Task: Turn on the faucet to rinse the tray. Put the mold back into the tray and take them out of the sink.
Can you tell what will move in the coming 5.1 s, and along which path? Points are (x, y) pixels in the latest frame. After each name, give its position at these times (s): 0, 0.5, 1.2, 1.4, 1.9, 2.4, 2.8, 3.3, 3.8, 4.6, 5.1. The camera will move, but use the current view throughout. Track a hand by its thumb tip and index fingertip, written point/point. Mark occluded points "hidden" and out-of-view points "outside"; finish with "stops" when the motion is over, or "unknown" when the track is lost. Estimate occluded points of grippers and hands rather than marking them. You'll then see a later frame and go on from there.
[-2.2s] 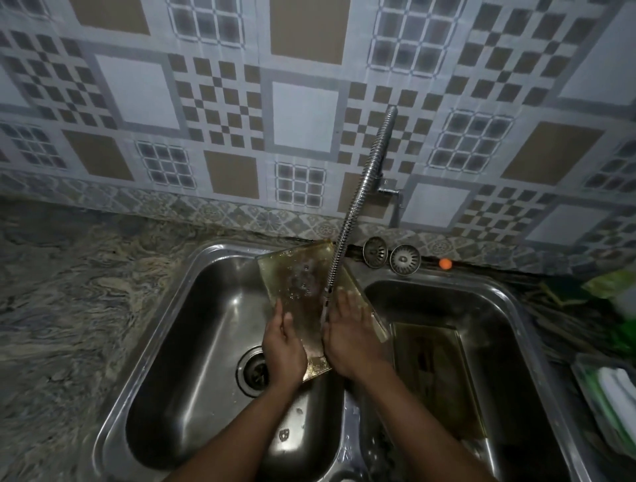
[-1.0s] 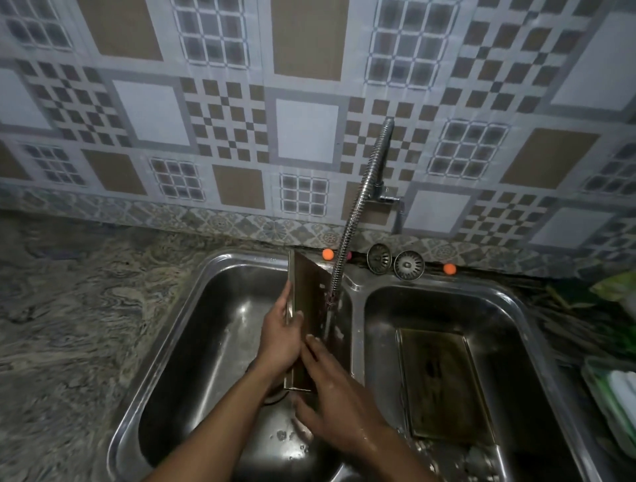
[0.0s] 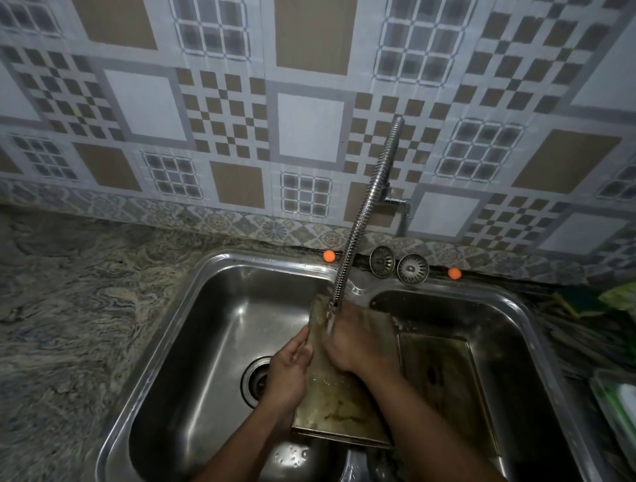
golden metal baking tray: (348, 373) (347, 337) (334, 330) (337, 330) (316, 322) (317, 326) (316, 329) (292, 315) (286, 377) (400, 350) (457, 344)
left hand: (310, 349)/(312, 327) (307, 331)/(301, 312) (332, 340)/(293, 301) (318, 330)/(293, 302) (287, 320)/(275, 300) (324, 321)/(312, 306) (288, 327)/(290, 296) (253, 326)/(244, 299) (268, 393)/(259, 378) (386, 399)/(375, 359) (434, 380)/(418, 333)
right hand: (322, 315)/(331, 300) (315, 350)/(305, 319) (356, 336)/(366, 312) (332, 356)/(329, 326) (337, 335)/(349, 310) (333, 345)/(328, 319) (333, 366)/(328, 337) (339, 345)/(342, 306) (306, 386)/(323, 353) (443, 403)/(467, 342) (509, 384)/(522, 342)

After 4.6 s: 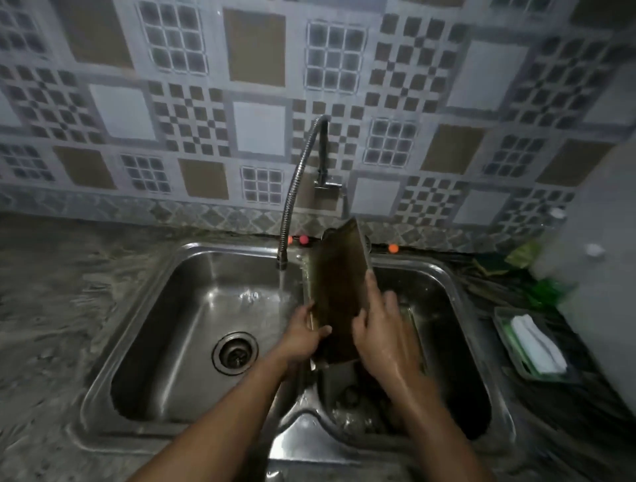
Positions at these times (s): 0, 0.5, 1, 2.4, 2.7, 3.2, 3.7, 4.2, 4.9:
golden metal baking tray: (338, 293) (389, 297) (389, 346) stops
bunch of metal cookie cutter molds: (360, 409) (360, 409) (360, 409) (387, 404) (381, 404) (378, 414) (391, 363) (397, 349) (388, 346)
left hand: (328, 331)/(321, 305) (370, 321)/(358, 289) (375, 363)/(368, 332) (365, 425)/(361, 378) (371, 422)/(361, 382) (363, 402)/(361, 377) (380, 369)/(376, 339) (388, 348)/(378, 332) (358, 290)/(344, 264)
right hand: (359, 311)/(373, 266) (425, 317)/(433, 284) (429, 345)/(425, 341) (379, 410)/(417, 388) (374, 409)/(407, 388) (386, 421)/(402, 394) (404, 369)/(408, 343) (408, 351)/(400, 325) (355, 272)/(355, 254)

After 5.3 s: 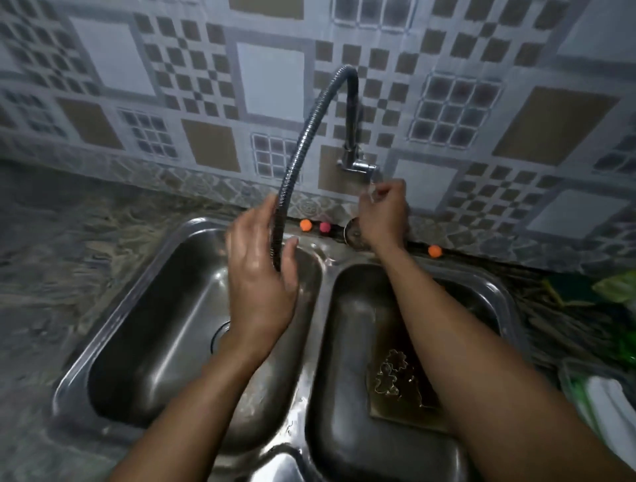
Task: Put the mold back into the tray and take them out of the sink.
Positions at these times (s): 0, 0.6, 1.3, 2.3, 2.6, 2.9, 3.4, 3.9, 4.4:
golden metal baking tray: (407, 370) (407, 370) (407, 370) (411, 356) (404, 335) (359, 340) (204, 315) (82, 267) (82, 264)
bunch of metal cookie cutter molds: (399, 378) (399, 378) (399, 378) (415, 364) (406, 349) (348, 364) (155, 331) (36, 272) (38, 266)
chrome faucet lever handle: (375, 182) (380, 157) (380, 154) (380, 154) (380, 154) (380, 154) (380, 154) (380, 154) hidden
left hand: (288, 240)/(271, 200) (280, 235)/(275, 200) (383, 302)/(379, 273) (382, 351)/(384, 326) (380, 340)/(365, 302) (332, 344)/(327, 309) (162, 314)/(168, 277) (41, 266)/(51, 253) (41, 258)/(53, 240)
right hand: (367, 193)/(377, 189) (382, 151)/(378, 148) (439, 269)/(441, 257) (444, 367)/(454, 356) (443, 345)/(461, 324) (403, 345)/(415, 313) (228, 320)/(251, 294) (77, 261)/(118, 237) (72, 258)/(113, 241)

